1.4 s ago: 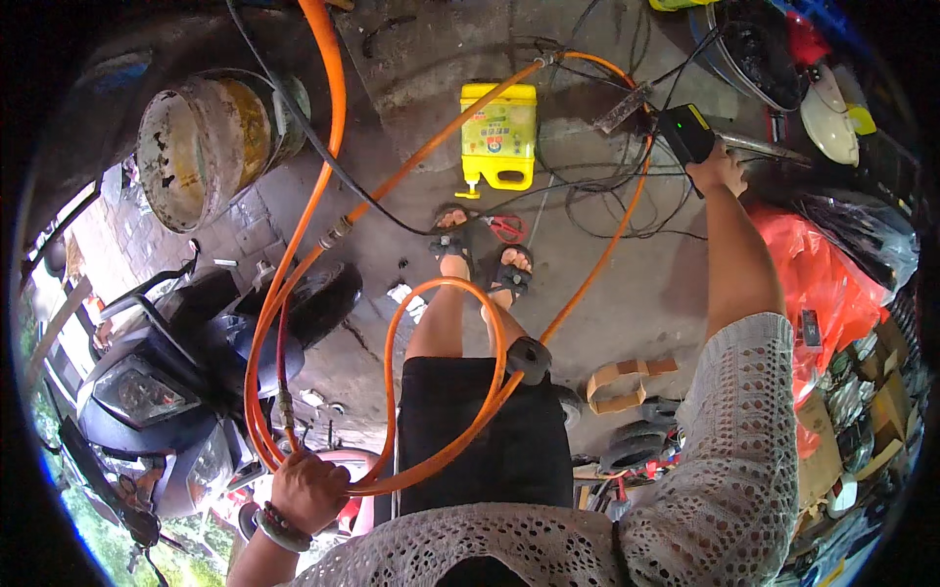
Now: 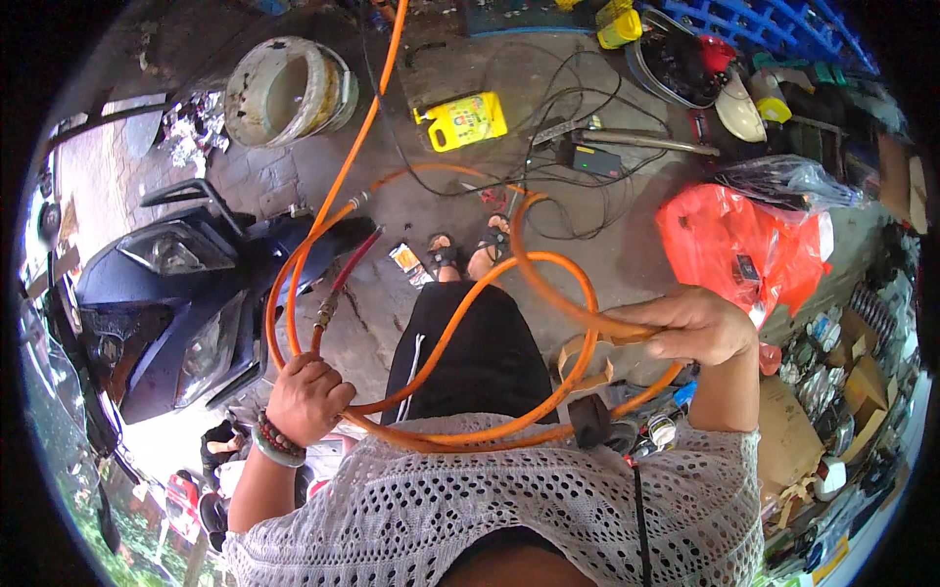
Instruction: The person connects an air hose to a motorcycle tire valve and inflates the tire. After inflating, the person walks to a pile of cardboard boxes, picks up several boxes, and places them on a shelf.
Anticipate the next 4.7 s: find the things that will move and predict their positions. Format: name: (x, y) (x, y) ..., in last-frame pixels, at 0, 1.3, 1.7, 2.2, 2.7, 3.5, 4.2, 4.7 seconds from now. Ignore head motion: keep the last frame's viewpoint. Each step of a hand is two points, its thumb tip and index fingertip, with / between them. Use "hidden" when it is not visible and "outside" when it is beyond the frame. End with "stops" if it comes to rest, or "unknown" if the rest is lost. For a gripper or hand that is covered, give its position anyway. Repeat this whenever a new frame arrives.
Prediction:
orange air hose with red end and metal chuck: (326, 308) (268, 417) (256, 415) (216, 474) (197, 493) (202, 510) (261, 505) (249, 519)
left hand: (343, 400)/(342, 395) (308, 455)/(305, 450) (290, 448)/(287, 445) (282, 535)/(274, 529) (274, 581)/(269, 581) (289, 568)/(287, 568) (306, 540)/(308, 542) (278, 517)/(274, 514)
right hand: (637, 335)/(601, 305) (473, 145)/(477, 154) unknown

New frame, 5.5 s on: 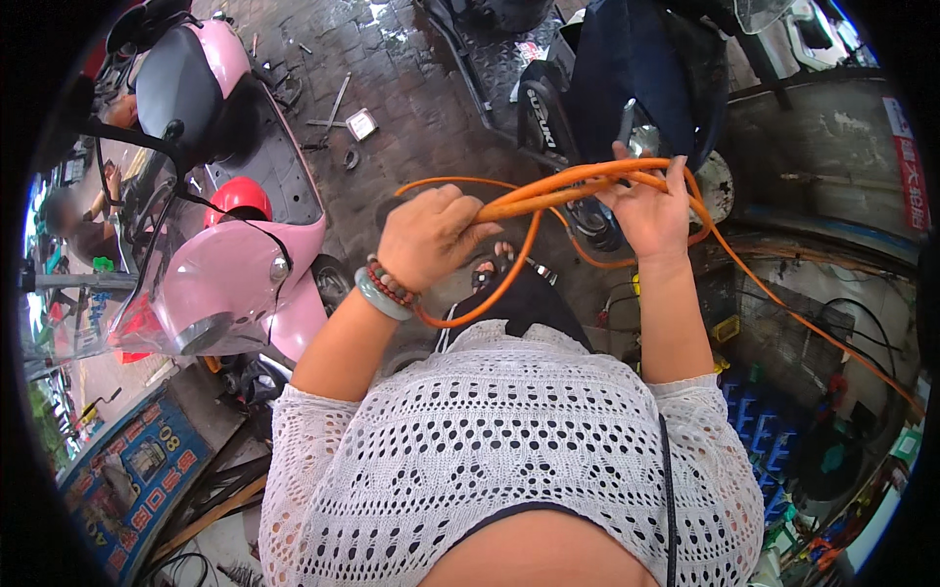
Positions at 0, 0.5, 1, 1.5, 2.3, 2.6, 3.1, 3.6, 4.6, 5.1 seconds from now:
orange air hose with red end and metal chuck: (566, 185) (595, 188) (592, 137) (530, 91) outside outside outside outside hidden outside
left hand: (489, 229)/(477, 210) (459, 130)/(442, 124) (567, 52)/(540, 43) outside outside outside unknown
right hand: (677, 158)/(643, 150) (685, 273)/(665, 263) (621, 158)/(573, 190) (519, 118)/(510, 127) outside unknown

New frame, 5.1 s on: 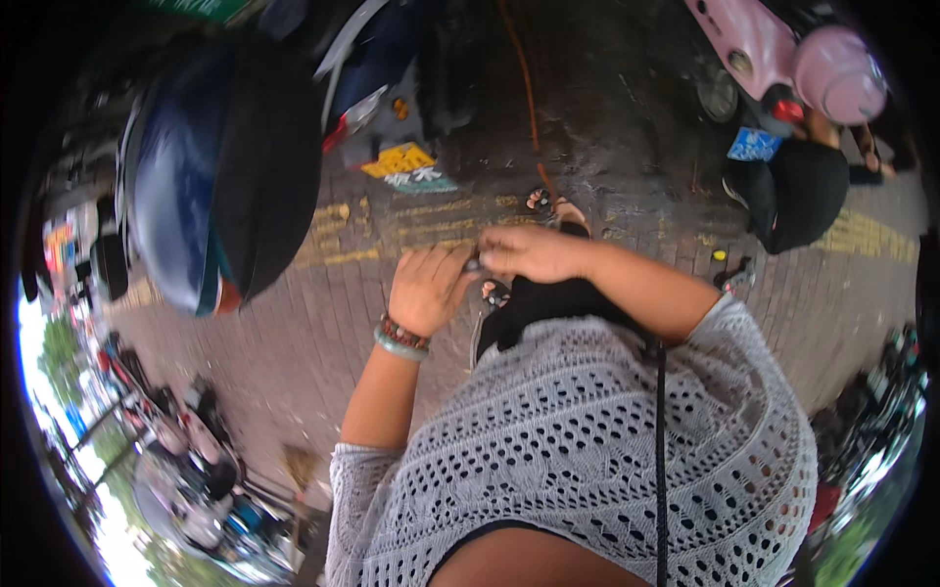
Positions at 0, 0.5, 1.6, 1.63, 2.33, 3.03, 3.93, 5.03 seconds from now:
orange air hose with red end and metal chuck: (540, 173) (571, 153) (515, 150) (512, 153) (507, 191) (712, 78) (626, 34) (536, 42)
left hand: (475, 278)/(469, 254) (546, 229)/(535, 213) (452, 214)/(450, 202) (448, 218)/(446, 207) (365, 285)/(360, 280) (399, 199)/(394, 197) (454, 136)/(449, 137) (416, 70)/(412, 70)
right hand: (481, 258)/(483, 260) (553, 220)/(544, 219) (530, 177)/(533, 173) (537, 178)/(540, 174) (534, 198)/(541, 195) (776, 8)/(778, 0) outside (508, 95)/(509, 94)

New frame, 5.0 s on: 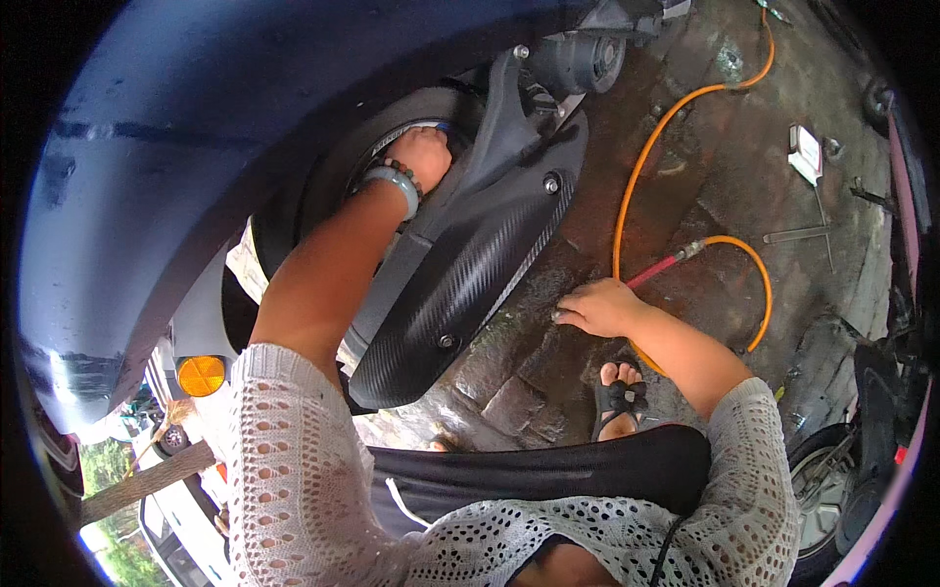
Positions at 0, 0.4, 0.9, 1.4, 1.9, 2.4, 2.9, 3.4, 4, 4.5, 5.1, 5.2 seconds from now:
orange air hose with red end and metal chuck: (689, 251) (695, 253) (683, 256) (681, 257) (679, 258) (654, 217) (614, 193) stops
left hand: (436, 155)/(435, 149) (439, 157)/(434, 148) (439, 157)/(436, 146) (440, 160)/(437, 147) (442, 157)/(438, 150) (453, 152)/(443, 146) (456, 150)/(452, 144) (460, 144)/(453, 141) (459, 145)/(455, 141) (459, 147)/(456, 144) (450, 144)/(452, 144) (438, 159)/(439, 157)
right hand: (559, 318)/(568, 308) (568, 313)/(572, 304) (557, 320)/(562, 312) (555, 323)/(562, 315) (555, 321)/(561, 312) (503, 194)/(504, 158) (459, 169)/(464, 151) (460, 166)/(467, 146) (456, 166)/(464, 147) (459, 165)/(466, 147) (463, 171)/(472, 144) (468, 171)/(475, 145)

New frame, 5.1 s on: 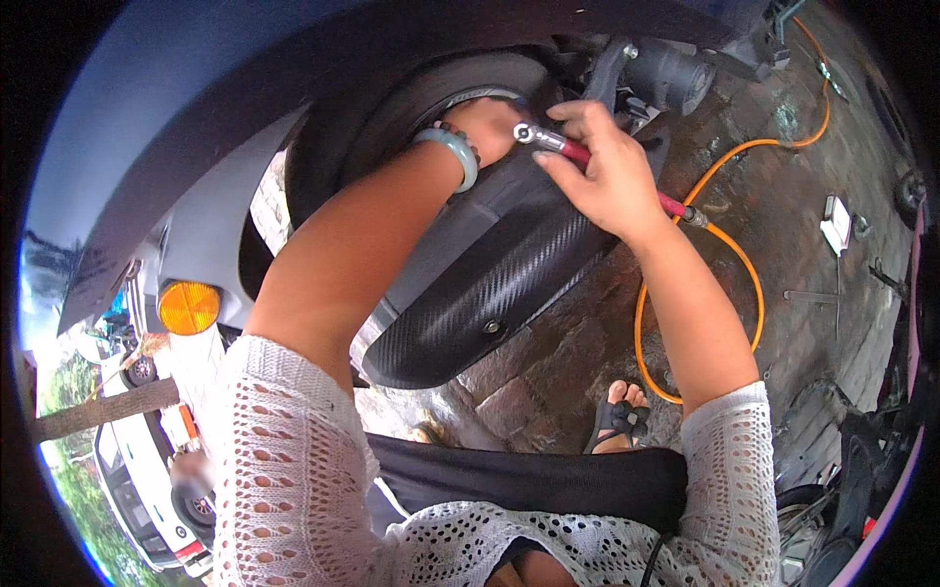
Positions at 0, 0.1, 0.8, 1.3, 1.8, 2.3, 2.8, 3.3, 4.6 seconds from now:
orange air hose with red end and metal chuck: (696, 217) (693, 218) (660, 255) (585, 124) (709, 288) (616, 87) (616, 94) (630, 104) (631, 100)
left hand: (519, 123)/(518, 123) (501, 135)/(499, 133) (465, 183)/(472, 177) (510, 144)/(490, 129) (508, 146)/(497, 122) (499, 168)/(501, 163) (503, 169)/(508, 160) (504, 160)/(506, 157) (495, 166)/(502, 155)
right hand: (545, 149)/(560, 125) (549, 151)/(564, 127) (523, 111)/(533, 99) (486, 130)/(511, 144) (509, 116)/(518, 103) (528, 104)/(527, 102) (519, 115)/(523, 112) (511, 113)/(514, 113) (510, 111)/(512, 107)

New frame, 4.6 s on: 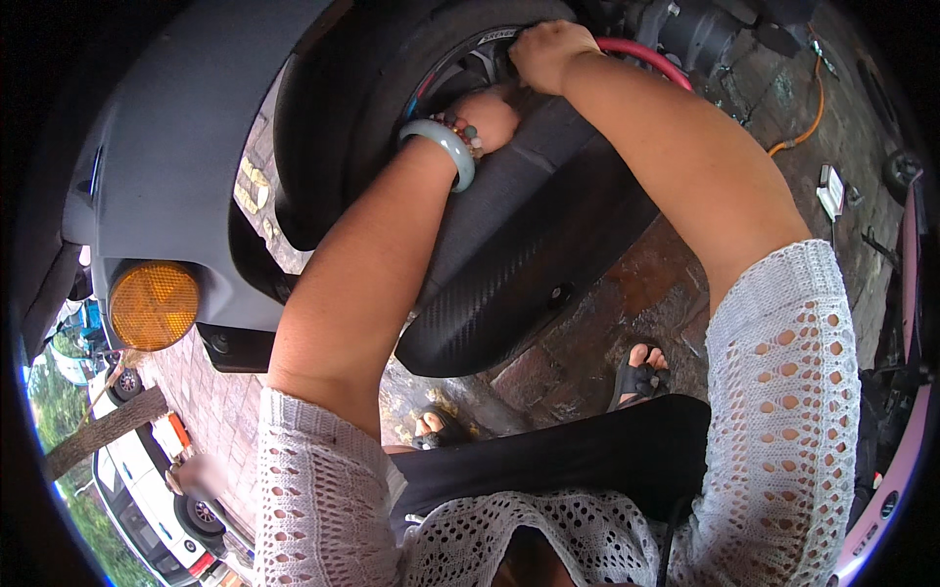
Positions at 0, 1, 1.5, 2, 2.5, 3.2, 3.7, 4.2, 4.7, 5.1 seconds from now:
orange air hose with red end and metal chuck: (658, 60) (672, 70) (656, 54) (649, 44) (649, 47) (810, 102) (654, 45) (664, 54) (669, 66) (816, 121)
left hand: (510, 121)/(514, 110) (510, 114)/(511, 106) (516, 112)/(523, 95) (513, 119)/(516, 102) (521, 128)/(521, 112) (519, 124)/(520, 102) (521, 129)/(517, 113) (505, 105)/(499, 103) (509, 84)/(503, 84) (513, 77)/(506, 77)
right hand: (528, 63)/(526, 60) (523, 70)/(526, 58) (534, 70)/(533, 54) (541, 72)/(544, 53) (546, 65)/(536, 59) (542, 69)/(544, 60) (541, 62)/(545, 60) (527, 58)/(529, 57) (525, 55)/(525, 56) (539, 44)/(540, 44)

